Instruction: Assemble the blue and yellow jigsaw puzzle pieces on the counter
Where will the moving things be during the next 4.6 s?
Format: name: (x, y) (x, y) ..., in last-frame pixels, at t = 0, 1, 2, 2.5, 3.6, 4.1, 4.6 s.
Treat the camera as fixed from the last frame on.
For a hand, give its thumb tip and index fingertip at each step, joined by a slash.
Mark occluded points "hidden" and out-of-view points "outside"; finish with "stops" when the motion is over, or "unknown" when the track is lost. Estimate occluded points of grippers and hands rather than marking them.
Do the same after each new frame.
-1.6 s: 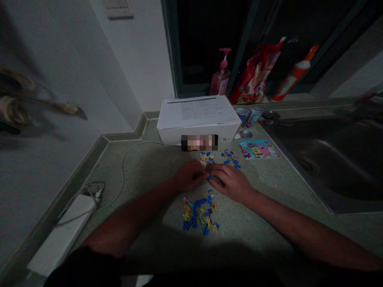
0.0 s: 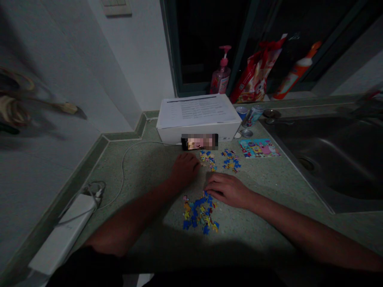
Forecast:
yellow patterned jigsaw piece: (213, 168) (210, 174) (212, 173) (221, 175) (225, 173) hidden hidden
blue and white jigsaw piece: hidden hidden hidden hidden hidden (220, 168) (212, 177)
left hand: (199, 164)/(198, 165) (205, 173)/(206, 176) (207, 176)/(210, 175) (200, 166)/(201, 165) (199, 165)/(199, 167) (202, 166)/(201, 169) (207, 175)/(209, 178)
right hand: (208, 191)/(204, 193) (214, 178)/(207, 176) (215, 175)/(212, 174) (224, 175)/(222, 175) (227, 173)/(224, 175) (224, 170)/(223, 171) (213, 178)/(210, 177)

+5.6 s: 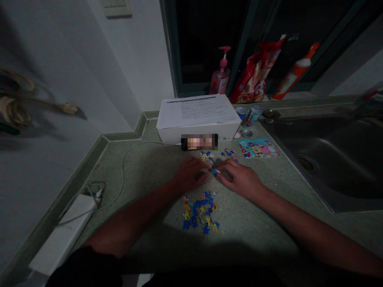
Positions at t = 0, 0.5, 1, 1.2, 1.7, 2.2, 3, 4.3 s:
blue and white jigsaw piece: (215, 171) (225, 179) (226, 178) (227, 176) hidden hidden hidden hidden
right hand: (221, 174)/(216, 172) (231, 179)/(229, 180) (231, 178)/(228, 178) (232, 176)/(230, 177) (224, 169)/(225, 169) (217, 170)/(214, 168) (218, 171)/(216, 170) (227, 177)/(225, 176)

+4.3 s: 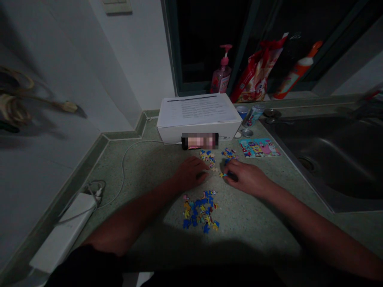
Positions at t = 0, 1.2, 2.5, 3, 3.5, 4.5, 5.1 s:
right hand: (228, 176)/(225, 176) (218, 169)/(217, 170) (212, 177)/(210, 174) (213, 175)/(210, 174) (214, 175)/(209, 173) (221, 172)/(220, 172) (221, 169)/(220, 169)

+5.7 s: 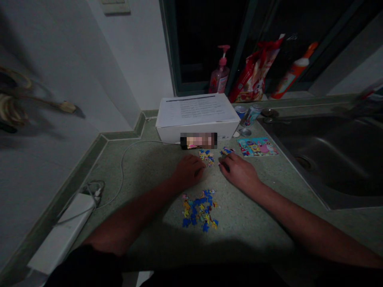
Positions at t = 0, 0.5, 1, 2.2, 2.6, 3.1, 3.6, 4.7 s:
pale pink jigsaw piece: (211, 163) (211, 163) (211, 164) (208, 170) (209, 173) (209, 173) (209, 172) (219, 164)
left hand: (201, 169)/(204, 169) (202, 169)/(204, 169) (201, 169)/(206, 171) (205, 170)/(204, 172) (205, 172)/(205, 173) (206, 173)/(206, 173) (208, 175)/(208, 171) (203, 170)/(206, 166)
right hand: (222, 164)/(221, 164) (213, 166)/(210, 165) (215, 166)/(210, 164) (211, 172)/(207, 172) (212, 173)/(209, 174) (212, 174)/(210, 174) (212, 173)/(209, 173) (221, 165)/(219, 164)

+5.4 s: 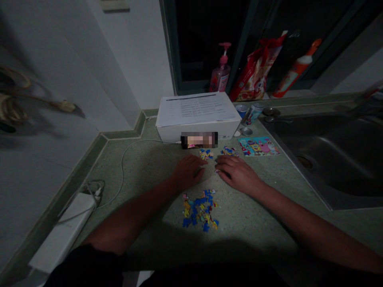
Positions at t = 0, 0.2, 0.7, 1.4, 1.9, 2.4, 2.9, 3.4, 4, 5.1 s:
blue and cream jigsaw piece: hidden hidden (218, 161) (217, 161) (209, 173) (210, 175) (215, 168) (220, 163) stops
left hand: (202, 169)/(206, 165) (203, 169)/(207, 165) (202, 169)/(207, 166) (203, 169)/(207, 166) (207, 172)/(206, 173) (207, 174)/(207, 176) (204, 173)/(205, 174) (204, 180)/(204, 180) (207, 183)/(206, 185) (206, 177)/(207, 179)
right hand: (219, 172)/(213, 173) (221, 167)/(216, 167) (220, 162)/(218, 163) (221, 161)/(219, 164) (213, 174)/(209, 174) (212, 175)/(208, 176) (217, 169)/(213, 170) (223, 164)/(220, 166) (219, 165)/(219, 166) (219, 165)/(218, 165)

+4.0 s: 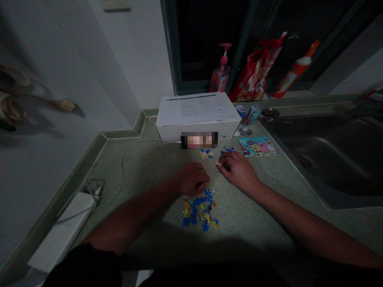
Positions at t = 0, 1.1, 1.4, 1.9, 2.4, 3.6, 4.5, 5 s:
blue jigsaw piece: hidden hidden hidden hidden hidden (211, 154) (205, 166) (204, 164)
left hand: (207, 182)/(206, 185) (205, 177)/(207, 179) (206, 176)/(207, 179) (206, 177)/(207, 178) (205, 175)/(207, 176) (203, 170)/(204, 171) (203, 168)/(205, 164) (201, 166)/(202, 163)
right hand: (219, 165)/(219, 166) (219, 165)/(218, 165) (219, 166)/(218, 166) (221, 163)/(218, 166) (224, 163)/(217, 164) (213, 156)/(209, 154) (209, 164)/(207, 167) (209, 164)/(202, 161)

